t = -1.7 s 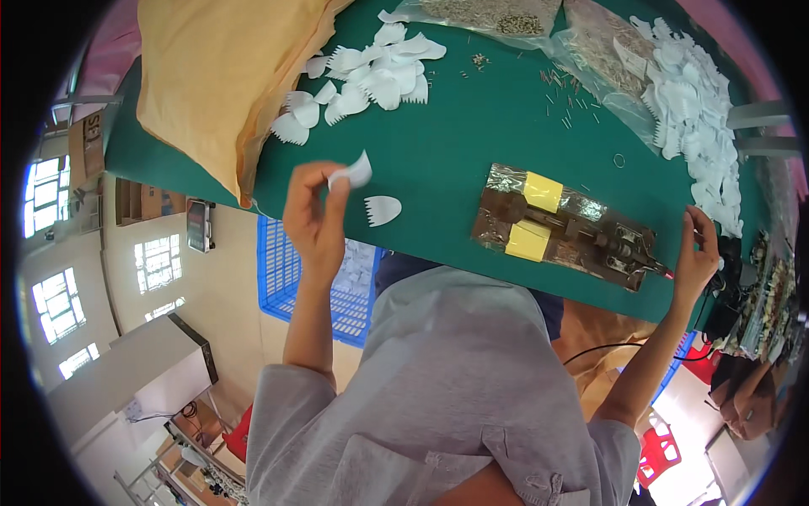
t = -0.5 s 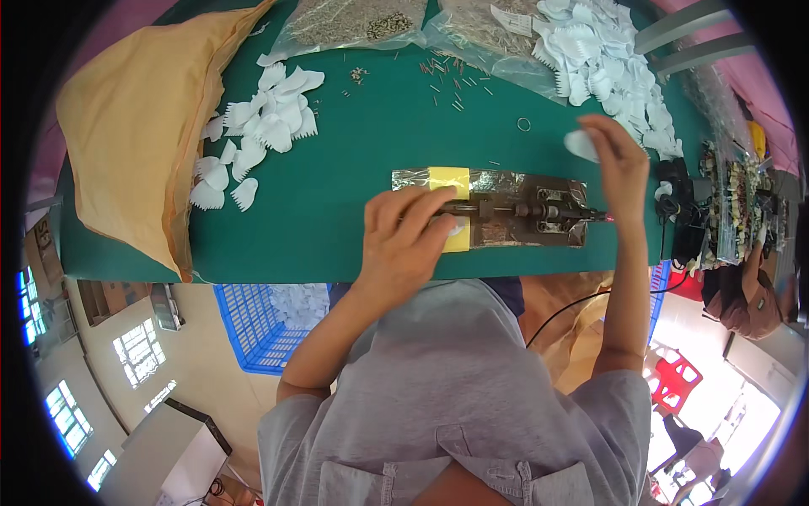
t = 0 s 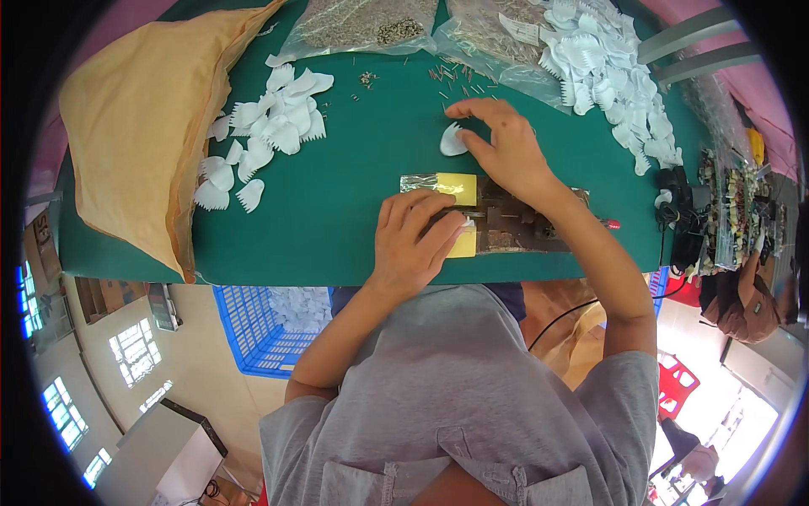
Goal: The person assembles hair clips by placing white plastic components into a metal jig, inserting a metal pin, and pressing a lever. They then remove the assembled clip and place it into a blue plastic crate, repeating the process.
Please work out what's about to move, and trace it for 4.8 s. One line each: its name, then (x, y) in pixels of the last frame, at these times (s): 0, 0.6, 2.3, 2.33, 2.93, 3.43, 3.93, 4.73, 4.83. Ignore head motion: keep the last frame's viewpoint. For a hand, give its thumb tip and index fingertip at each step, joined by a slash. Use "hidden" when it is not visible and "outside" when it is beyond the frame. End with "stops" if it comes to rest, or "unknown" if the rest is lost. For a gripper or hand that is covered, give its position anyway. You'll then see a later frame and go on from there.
white toothed hair clip half: (466, 224) (466, 224) (459, 223) (459, 222) stops
white toothed hair clip half: (453, 140) (474, 161) (454, 209) stops
left hand: (456, 231)/(459, 221) (458, 228)/(459, 217) (454, 229)/(432, 164) (454, 230)/(438, 170) (454, 231)/(451, 204) (455, 232)/(450, 205) (449, 229)/(446, 203) stops
right hand: (466, 129)/(455, 114) (478, 162)/(467, 153) (475, 218)/(475, 204) (476, 222)/(476, 206) (470, 234)/(466, 217) (474, 237)/(471, 224) (464, 228)/(466, 218) (484, 186)/(482, 183) (510, 141)/(508, 139)

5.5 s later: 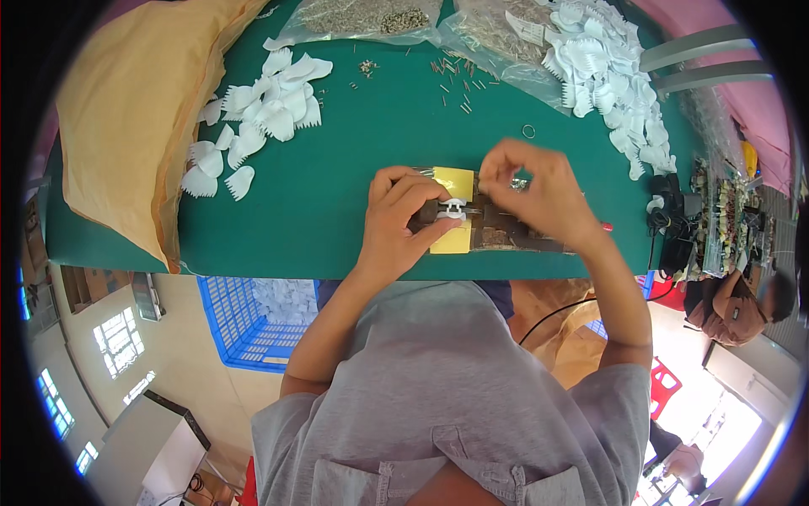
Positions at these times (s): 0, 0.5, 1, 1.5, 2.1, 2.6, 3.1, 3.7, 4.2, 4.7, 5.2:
white toothed hair clip half: (451, 215) (453, 215) (458, 215) (461, 217) (456, 216) (457, 218) (453, 216) (454, 213) (447, 213) (326, 302) hidden
white toothed hair clip half: (453, 204) (453, 203) (459, 204) (463, 206) (451, 204) (454, 206) (453, 202) (455, 205) (447, 204) (321, 293) hidden
thin metal pin: (480, 187) (466, 209) hidden hidden hidden hidden hidden hidden hidden hidden hidden
small metal spring: hidden hidden hidden (371, 79) (455, 203) (455, 208) (453, 208) (454, 208) (447, 208) hidden hidden
left hand: (450, 221)/(440, 200) (453, 223)/(443, 199) (457, 224)/(447, 200) (459, 226)/(450, 201) (460, 226)/(446, 200) (460, 227)/(447, 201) (456, 223)/(446, 200) (460, 220)/(446, 204) (453, 220)/(448, 206) (342, 312)/(326, 286) (254, 184)/(242, 168)
right hand: (488, 179)/(491, 173) (475, 211)/(473, 202) (392, 88)/(388, 81) (384, 83)/(375, 79) (467, 204)/(464, 200) (465, 210)/(466, 207) (463, 205)/(470, 192) (617, 193)/(614, 183) (633, 191)/(609, 189) (627, 203)/(615, 199) (623, 202)/(613, 196)

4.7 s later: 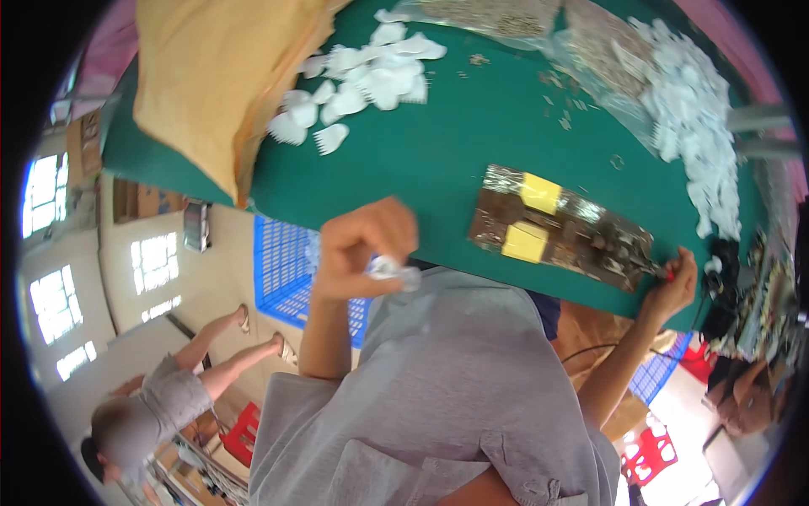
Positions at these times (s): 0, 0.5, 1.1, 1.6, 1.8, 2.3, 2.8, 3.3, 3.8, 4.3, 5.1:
white toothed hair clip half: (330, 138) (331, 135) (494, 243) (511, 235) (517, 232) (532, 226) stops
white toothed hair clip half: hidden hidden (689, 187) (671, 176) (591, 174) (529, 212) stops
thin metal pin: hidden hidden hidden hidden hidden hidden hidden (560, 124) (559, 200) (549, 220) hidden
left hand: (407, 287)/(397, 258) (340, 144)/(331, 126) (457, 238)/(472, 223) (512, 246)/(535, 232) (511, 234)/(535, 218) (517, 230)/(530, 171) (517, 228)/(533, 175) (522, 227)/(534, 176) (520, 227)/(534, 179) (519, 228)/(534, 179) (519, 230)/(531, 194)
right hand: (688, 255)/(679, 248) (685, 254)/(677, 246) (683, 191)/(696, 187) (679, 188)/(677, 165) (613, 190)/(609, 168) (544, 224)/(537, 196) (541, 232)/(551, 224) (563, 128)/(569, 127) (568, 203)/(563, 191) (555, 230)/(558, 224) (623, 167)/(624, 158)

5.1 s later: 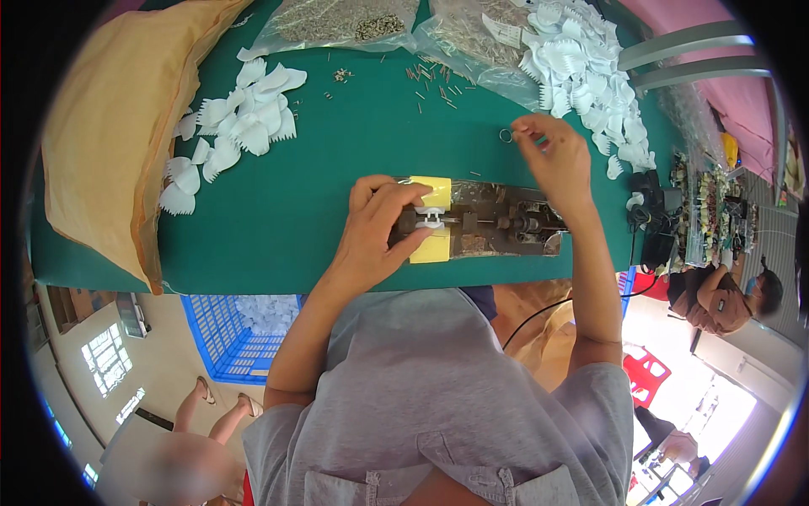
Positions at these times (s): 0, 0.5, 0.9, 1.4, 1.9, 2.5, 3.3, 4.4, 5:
white toothed hair clip half: (430, 224) (438, 224) (439, 223) (438, 224) (436, 223) (435, 225) (430, 222) (428, 221) (298, 324)
white toothed hair clip half: (430, 211) (439, 211) (441, 211) (438, 212) (433, 211) (432, 212) (430, 211) (428, 212) (295, 315)
small metal spring: hidden hidden (355, 74) (440, 148) (436, 211) (433, 215) (430, 216) (428, 216) hidden
left hand: (424, 232)/(426, 195) (431, 234)/(433, 208) (432, 233)/(434, 207) (432, 237)/(433, 208) (429, 232)/(427, 204) (432, 236)/(429, 206) (433, 227)/(429, 212) (434, 225)/(427, 213) (324, 322)/(310, 301)
right hand: (517, 139)/(516, 130) (416, 101)/(411, 94) (365, 77)/(363, 71) (446, 144)/(439, 142) (446, 212)/(445, 208) (443, 218)/(446, 212) (525, 190)/(533, 171) (638, 207)/(615, 198) (615, 210)/(604, 201)

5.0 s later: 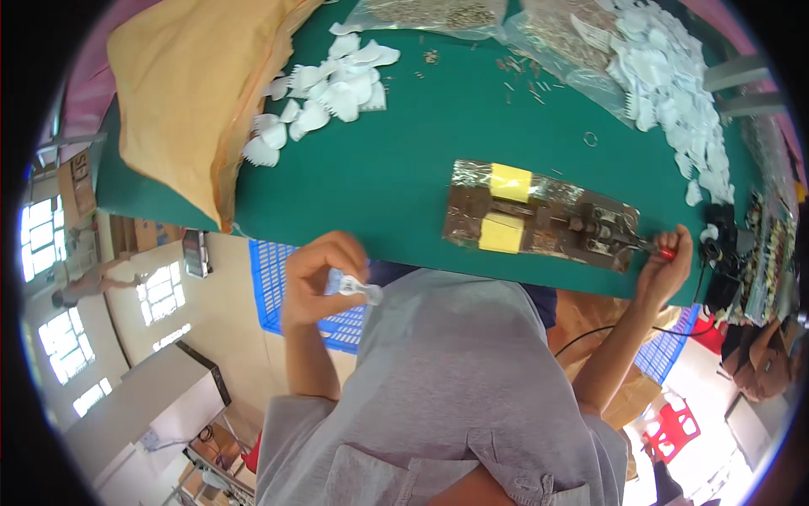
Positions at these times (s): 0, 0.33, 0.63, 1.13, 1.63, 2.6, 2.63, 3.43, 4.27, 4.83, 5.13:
white toothed hair clip half: hidden hidden (318, 107) (505, 221) (504, 220) stops
white toothed hair clip half: hidden hidden hidden (675, 153) (677, 184) (662, 187) (659, 185) hidden (499, 198) stops
left hand: (379, 292)/(369, 270) (334, 144)/(316, 116) (320, 119)/(326, 103) (479, 230)/(501, 219) (485, 227)/(516, 204) (492, 221)/(500, 209) (492, 221)/(499, 209) (493, 217)/(490, 167) (492, 218)/(495, 172) stops
right hand: (686, 233)/(676, 222) (687, 230)/(676, 218) (677, 227)/(668, 217) (666, 156)/(675, 144) (668, 183)/(671, 171) (666, 209)/(666, 193) (665, 210)/(665, 194) (506, 209)/(499, 196) (514, 200)/(508, 195) (595, 136)/(593, 128) (540, 106)/(544, 103)

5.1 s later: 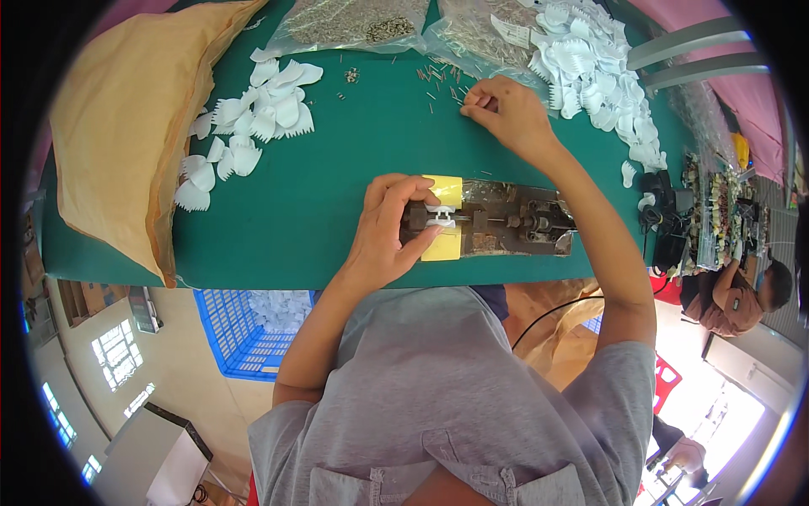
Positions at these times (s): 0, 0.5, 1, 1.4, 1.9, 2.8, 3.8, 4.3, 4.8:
thin metal pin: (463, 109) (471, 171) (457, 214) (460, 217) hidden hidden hidden hidden hidden
small metal spring: hidden hidden hidden hidden (348, 98) (444, 213) stops
left hand: (431, 226)/(427, 184) (435, 228)/(431, 183) (433, 229)/(432, 183) (435, 228)/(433, 183) (438, 230)/(436, 188) (440, 227)/(430, 186) (440, 231)/(430, 182) (441, 230)/(425, 162) (438, 232)/(429, 162)
right hand: (469, 111)/(473, 107) (484, 174)/(475, 168) (465, 221)/(467, 212) (506, 174)/(506, 148) (358, 101)/(353, 94) (457, 211)/(457, 209) stops

